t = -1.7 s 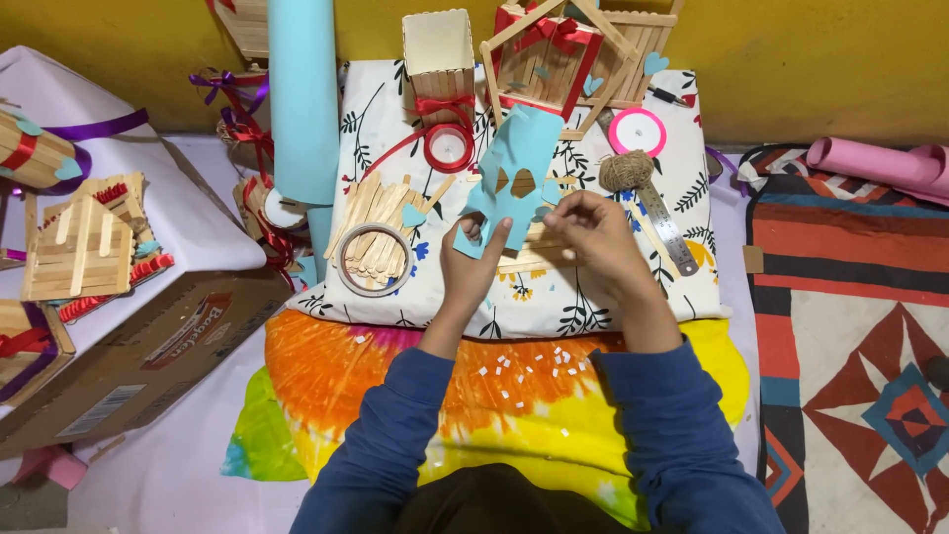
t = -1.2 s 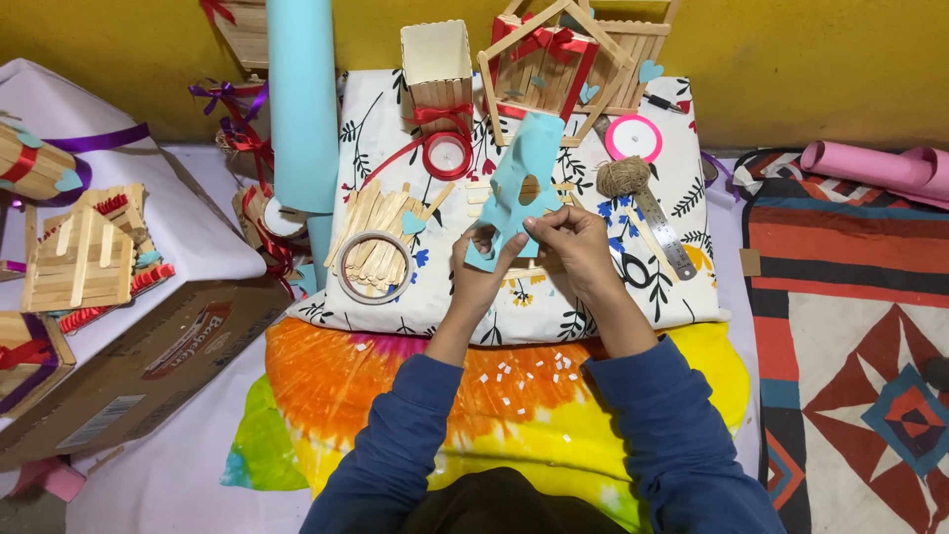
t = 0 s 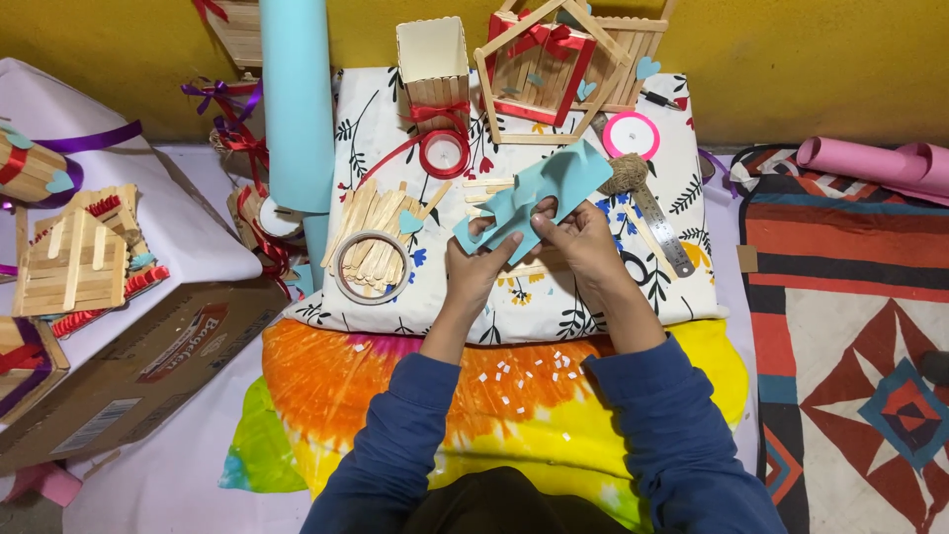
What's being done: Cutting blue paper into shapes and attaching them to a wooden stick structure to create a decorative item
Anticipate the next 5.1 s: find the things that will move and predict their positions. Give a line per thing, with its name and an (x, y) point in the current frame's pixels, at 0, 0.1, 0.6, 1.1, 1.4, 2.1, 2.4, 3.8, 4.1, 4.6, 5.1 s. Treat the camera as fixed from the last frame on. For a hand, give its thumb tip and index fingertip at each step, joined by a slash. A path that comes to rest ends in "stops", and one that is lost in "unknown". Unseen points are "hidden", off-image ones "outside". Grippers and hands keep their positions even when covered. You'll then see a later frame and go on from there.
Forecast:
blue paper sheet with heart cutouts: (534, 197) (538, 199) (540, 195) (539, 194) (539, 194) (524, 184) (513, 195) (345, 171) (353, 179) stops
small blue paper heart: hidden hidden hidden hidden hidden hidden hidden (560, 200) (527, 231) stops
left hand: (528, 237)/(511, 223) (531, 237)/(513, 223) (513, 220)/(485, 239) (513, 219)/(490, 238) (515, 217)/(490, 241) (497, 219)/(488, 230) (493, 230)/(484, 235) (398, 216)/(401, 216) (489, 226)/(486, 222) (518, 242)/(518, 236) (515, 233)/(516, 227)
right hand: (536, 222)/(543, 205) (535, 225)/(540, 210) (531, 232)/(536, 212) (528, 236)/(535, 219) (529, 233)/(531, 214) (511, 225)/(536, 217) (502, 243)/(516, 228) (569, 206)/(571, 191) (532, 235)/(535, 223) stops

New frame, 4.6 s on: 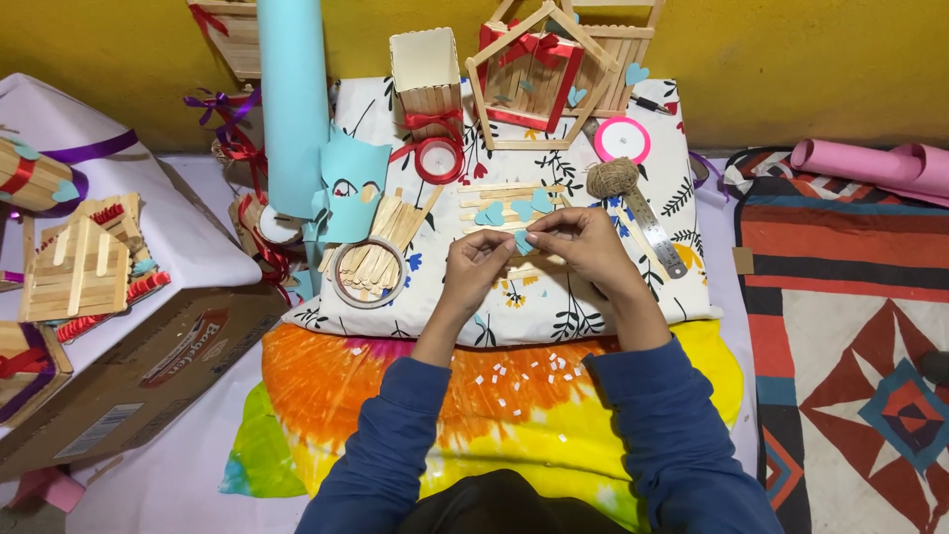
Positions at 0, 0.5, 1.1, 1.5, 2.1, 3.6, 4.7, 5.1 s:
left hand: (513, 249)/(513, 243) (510, 240)/(511, 234) (513, 245)/(510, 232) (515, 245)/(512, 234) (512, 242)/(507, 224) (510, 243)/(513, 246) stops
right hand: (534, 242)/(534, 231) (530, 246)/(530, 232) (531, 241)/(530, 227) (527, 245)/(525, 235) (532, 243)/(529, 235) (526, 235)/(524, 232) (525, 237)/(520, 219) (608, 290)/(615, 286)

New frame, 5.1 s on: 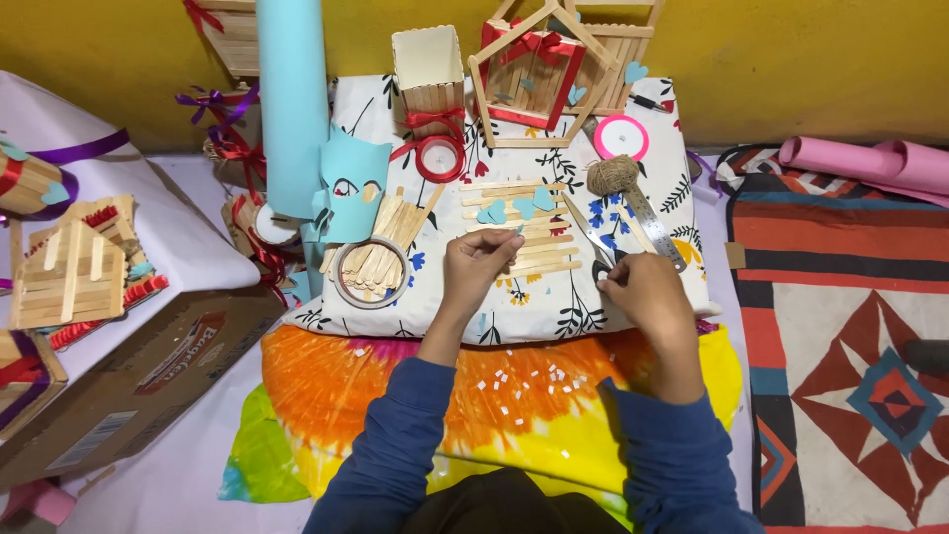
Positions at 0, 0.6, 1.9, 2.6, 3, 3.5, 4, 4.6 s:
small blue paper heart: (519, 231) (507, 229) (549, 274) (530, 264) (538, 271) (541, 275) (537, 279) (520, 262)
black-handled scissors: (599, 248) (607, 257) (564, 304) (557, 297) (560, 307) stops
left hand: (519, 244)/(513, 242) (506, 234)/(506, 223) (547, 280)/(542, 271) (529, 268)/(526, 262) (538, 275)/(534, 268) (542, 279)/(536, 272) (538, 281)/(535, 273) (529, 269)/(528, 264)
right hand: (608, 287)/(615, 284) (620, 285)/(635, 279) (562, 366)/(540, 336) (560, 352)/(552, 335) (562, 362)/(555, 344) (558, 353)/(554, 343) (552, 349)/(558, 347) (559, 348)/(551, 343)

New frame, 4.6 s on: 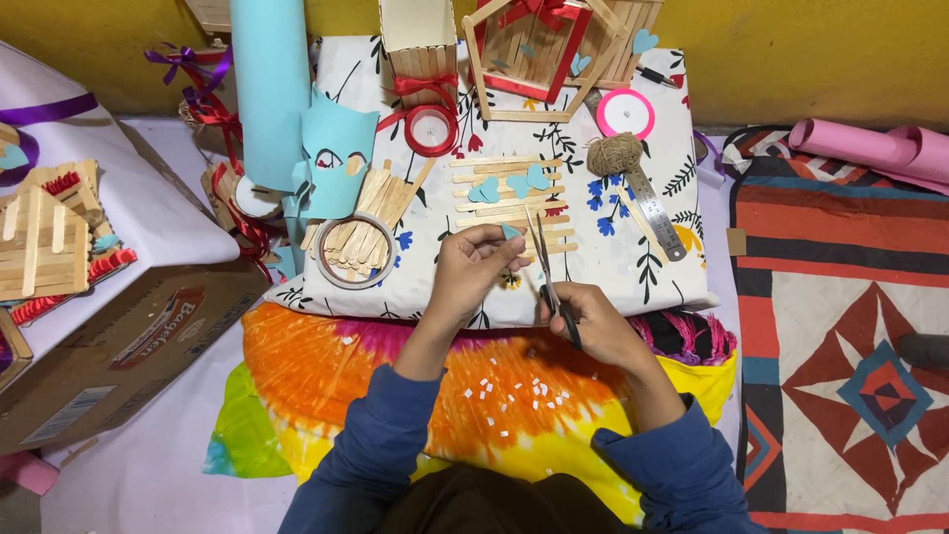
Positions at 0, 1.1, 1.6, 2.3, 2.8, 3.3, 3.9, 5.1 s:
small blue paper heart: (512, 234) (511, 242) (525, 249) (523, 255) (524, 261) (524, 264) (535, 258) (534, 238)
black-handled scissors: (547, 280) (540, 285) (542, 284) (540, 289) (538, 291) (538, 291) (551, 284) (614, 222)
left hand: (521, 242)/(520, 236) (509, 247)/(504, 241) (523, 255)/(517, 250) (522, 260)/(516, 252) (522, 267)/(517, 258) (519, 273)/(518, 261) (525, 264)/(530, 251) (527, 241)/(525, 224)
right hand: (550, 325)/(542, 319) (536, 337)/(534, 323) (537, 336)/(534, 320) (543, 347)/(538, 330) (540, 348)/(540, 333) (539, 350)/(539, 336) (542, 335)/(560, 334) (628, 253)/(644, 250)

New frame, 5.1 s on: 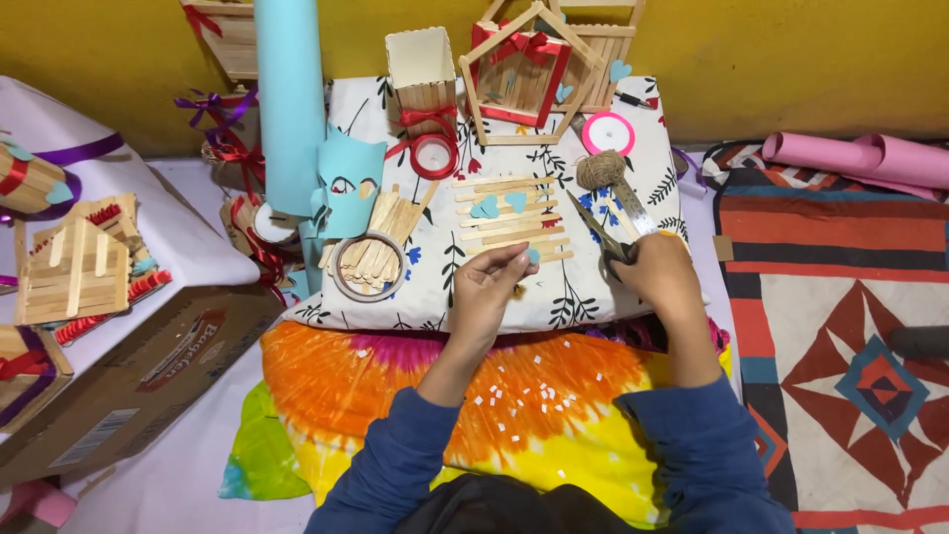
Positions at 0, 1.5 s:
small blue paper heart: (532, 257) (534, 278)
black-handled scissors: (605, 240) (548, 307)
left hand: (526, 259)/(524, 245) (528, 278)/(495, 254)
right hand: (620, 268)/(635, 264) (542, 363)/(548, 352)

